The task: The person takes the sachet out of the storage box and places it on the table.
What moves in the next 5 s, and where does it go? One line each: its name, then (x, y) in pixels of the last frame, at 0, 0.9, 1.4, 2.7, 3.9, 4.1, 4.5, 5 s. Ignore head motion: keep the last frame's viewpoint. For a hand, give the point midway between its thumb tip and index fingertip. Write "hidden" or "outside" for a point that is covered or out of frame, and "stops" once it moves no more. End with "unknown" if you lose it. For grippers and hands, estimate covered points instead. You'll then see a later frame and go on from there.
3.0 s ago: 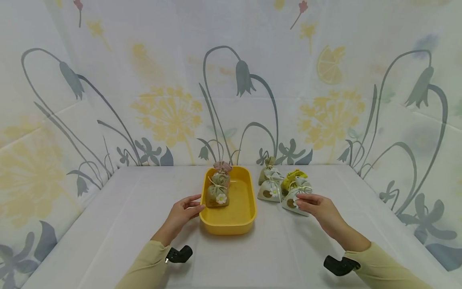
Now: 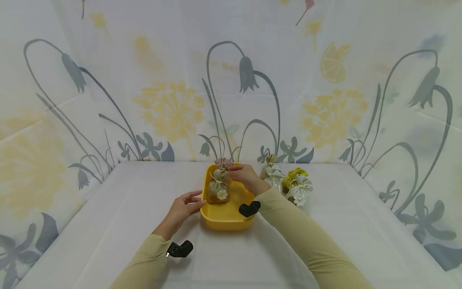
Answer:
olive green sachet with white flower: (219, 188) (219, 206) (229, 207) (273, 208) stops
right hand: (229, 171) (223, 189) (237, 190) (282, 190) (293, 189) (289, 190) (280, 190) (271, 188)

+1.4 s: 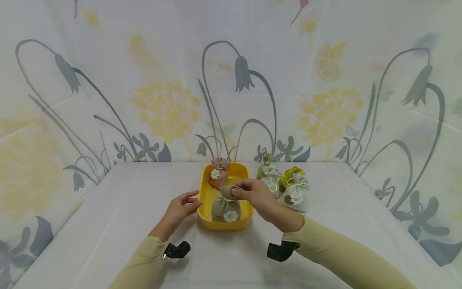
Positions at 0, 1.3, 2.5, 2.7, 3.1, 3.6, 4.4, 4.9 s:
olive green sachet with white flower: (226, 207) (270, 207) stops
right hand: (234, 189) (279, 189) (289, 188) (286, 188) (277, 189) (268, 187) (254, 180) (245, 173)

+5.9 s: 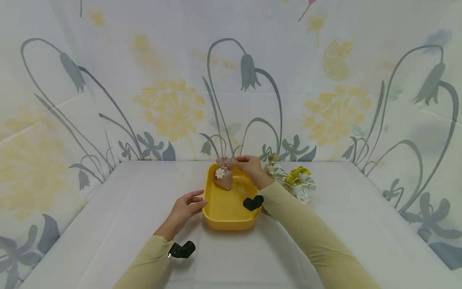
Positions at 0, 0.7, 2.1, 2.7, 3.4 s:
pink sachet with white flower: (224, 176) (223, 176) (240, 196) (283, 204) (303, 210)
right hand: (237, 161) (227, 162) (251, 175) (294, 184) (311, 193)

